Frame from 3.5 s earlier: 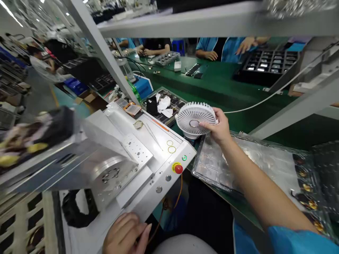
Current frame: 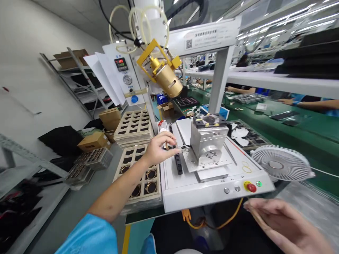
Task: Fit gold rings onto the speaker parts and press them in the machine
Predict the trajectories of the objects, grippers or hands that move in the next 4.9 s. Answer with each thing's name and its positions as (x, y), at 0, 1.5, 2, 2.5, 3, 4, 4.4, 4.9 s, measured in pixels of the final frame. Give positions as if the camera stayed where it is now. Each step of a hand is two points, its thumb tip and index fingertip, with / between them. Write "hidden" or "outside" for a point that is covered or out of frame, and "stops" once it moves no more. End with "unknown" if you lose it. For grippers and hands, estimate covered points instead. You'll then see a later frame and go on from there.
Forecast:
gold ring case: (167, 146) (216, 115) (216, 115) (216, 115) (216, 115) hidden hidden hidden
gold ring case: (258, 217) (251, 209) (252, 203) (239, 233) (238, 229) (229, 240) outside outside
left hand: (179, 151)/(173, 148) (211, 162)/(214, 133) (220, 245)/(222, 243) (231, 237)/(232, 222) (240, 234)/(236, 214) (232, 246)/(229, 229) outside/(248, 247) outside
right hand: (267, 226)/(265, 213) (245, 207)/(251, 185) (248, 205)/(256, 183) (240, 239)/(241, 207) outside/(249, 217) outside unknown

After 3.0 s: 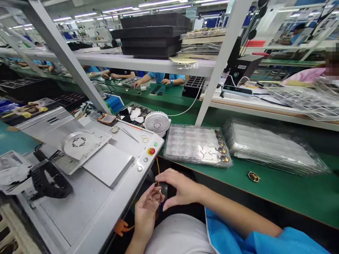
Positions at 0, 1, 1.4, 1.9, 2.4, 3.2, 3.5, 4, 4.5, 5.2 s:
gold ring case: (156, 196) (157, 209) (169, 206) (188, 205) (199, 199) (150, 226) (141, 232) (149, 224) (146, 222) (141, 219)
round black part with flex cable: hidden (222, 150) (230, 166) (225, 171) (210, 177) (145, 194) (126, 198) (141, 190) (146, 190) (141, 219)
left hand: (155, 201)/(152, 185) (157, 213)/(155, 200) (171, 213)/(167, 197) (190, 215)/(186, 192) (203, 214)/(197, 184) (154, 246)/(144, 197) (156, 240)/(124, 205) (165, 241)/(143, 200) (157, 236)/(142, 202) (149, 236)/(133, 211)
right hand: (163, 211)/(156, 180) (223, 151)/(222, 151) (232, 167)/(224, 158) (225, 170)/(220, 169) (211, 175)/(207, 174) (134, 156)/(138, 155) (130, 182)/(135, 178) (136, 194)/(138, 193) (142, 194)/(145, 193) (137, 224)/(147, 208)

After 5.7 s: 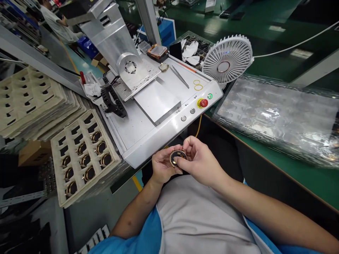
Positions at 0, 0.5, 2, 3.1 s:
gold ring case: (178, 158) (179, 158) (181, 147) hidden
round black part with flex cable: (178, 158) (178, 158) (179, 148) hidden
left hand: (182, 173)/(171, 149) (181, 169)/(169, 149) (180, 158)/(165, 140) (195, 161)/(195, 155)
right hand: (174, 160)/(185, 152) (169, 158)/(182, 158) (167, 152)/(177, 151) (332, 177)/(321, 175)

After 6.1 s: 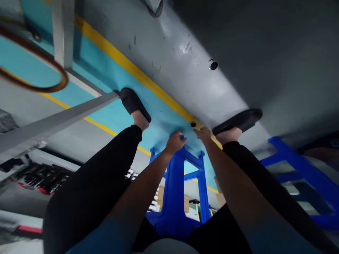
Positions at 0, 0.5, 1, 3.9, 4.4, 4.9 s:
round black part with flex cable: (193, 124) (200, 118) (209, 111) hidden hidden hidden
left hand: (187, 136)/(184, 133) (197, 88)/(197, 85) unknown

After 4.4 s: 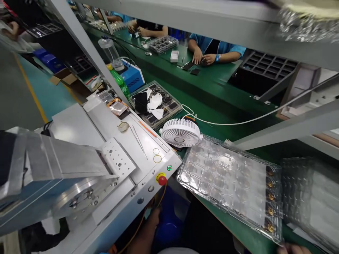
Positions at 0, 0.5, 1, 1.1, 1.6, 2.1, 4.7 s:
gold ring case: hidden hidden (161, 216) (161, 217) (162, 212) (172, 227) (170, 221)
clear plastic parts tray: (230, 185) (230, 185) (230, 185) (230, 183) (230, 185) (230, 181) outside

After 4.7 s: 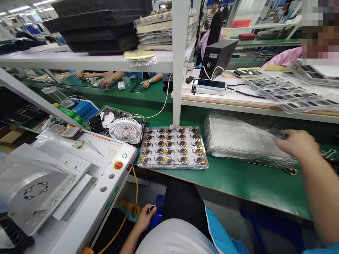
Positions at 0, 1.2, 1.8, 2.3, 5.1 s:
gold ring case: (152, 209) (142, 215) (133, 235) outside outside
clear plastic parts tray: (246, 138) (247, 139) (210, 145) (210, 145) hidden
left hand: (157, 207)/(153, 213) (147, 212)/(147, 216) (139, 232)/(139, 234) outside outside
right hand: (260, 135)/(262, 132) (226, 137)/(229, 132) (170, 178)/(172, 175) (176, 164)/(180, 163) unknown

